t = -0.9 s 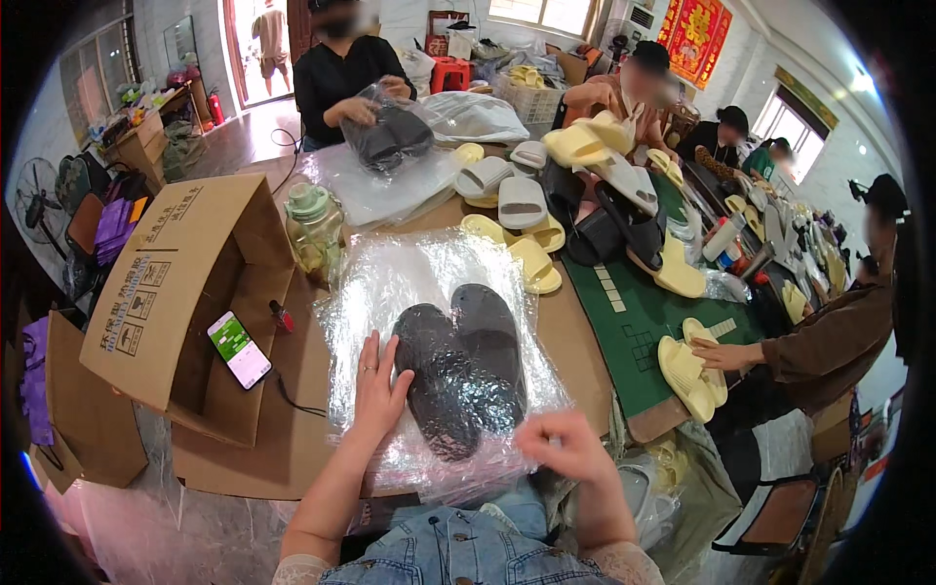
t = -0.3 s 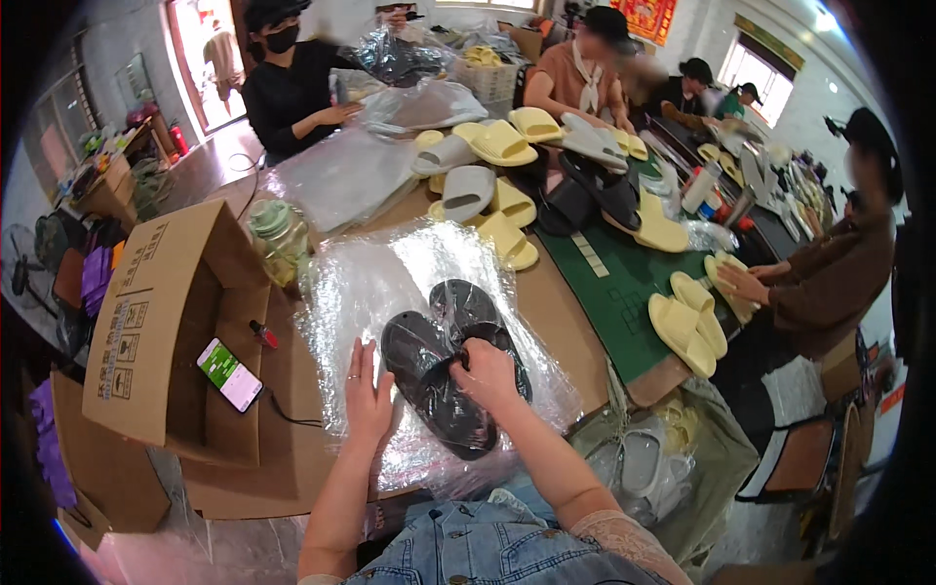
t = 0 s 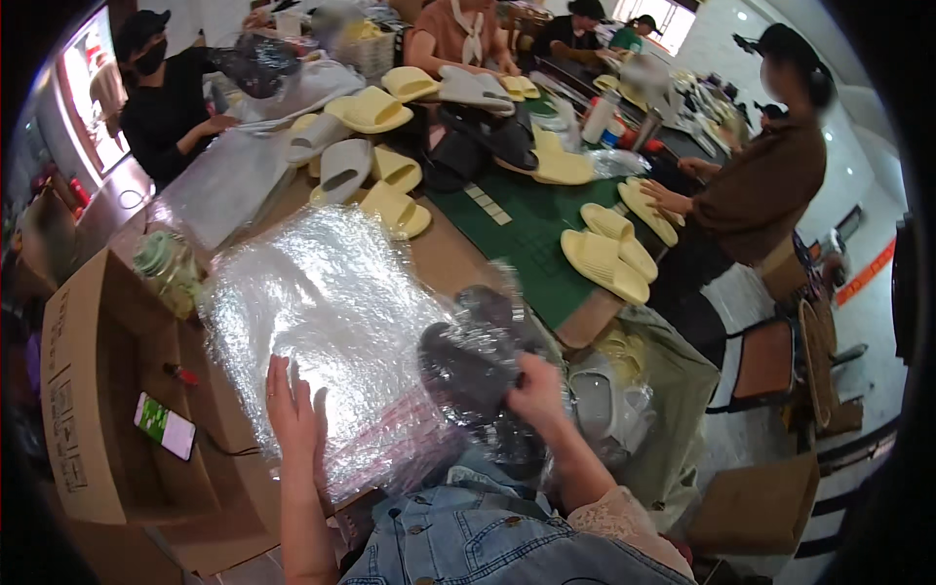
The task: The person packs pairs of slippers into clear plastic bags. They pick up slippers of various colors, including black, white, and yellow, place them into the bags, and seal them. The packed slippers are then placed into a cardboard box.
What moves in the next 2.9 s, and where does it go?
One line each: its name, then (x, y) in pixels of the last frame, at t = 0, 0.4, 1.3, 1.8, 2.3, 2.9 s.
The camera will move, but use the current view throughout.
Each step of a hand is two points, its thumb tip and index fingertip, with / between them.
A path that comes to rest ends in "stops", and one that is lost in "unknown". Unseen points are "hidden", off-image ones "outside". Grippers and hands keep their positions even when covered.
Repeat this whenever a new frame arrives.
black slippers in clear plastic bag: (483, 371) (624, 403) (616, 358) stops
pair of yellow slippers: (610, 254) (610, 254) (608, 248) (535, 288) stops
left hand: (303, 384)/(288, 359) (310, 384)/(294, 360) (317, 389)/(293, 366) (325, 384)/(300, 362) (368, 428)/(345, 384) (360, 424)/(342, 390)
right hand: (510, 378)/(514, 366) (638, 388)/(647, 390) (617, 266)/(632, 251) (545, 277)/(556, 274) (546, 284)/(556, 285) (538, 283)/(550, 289)

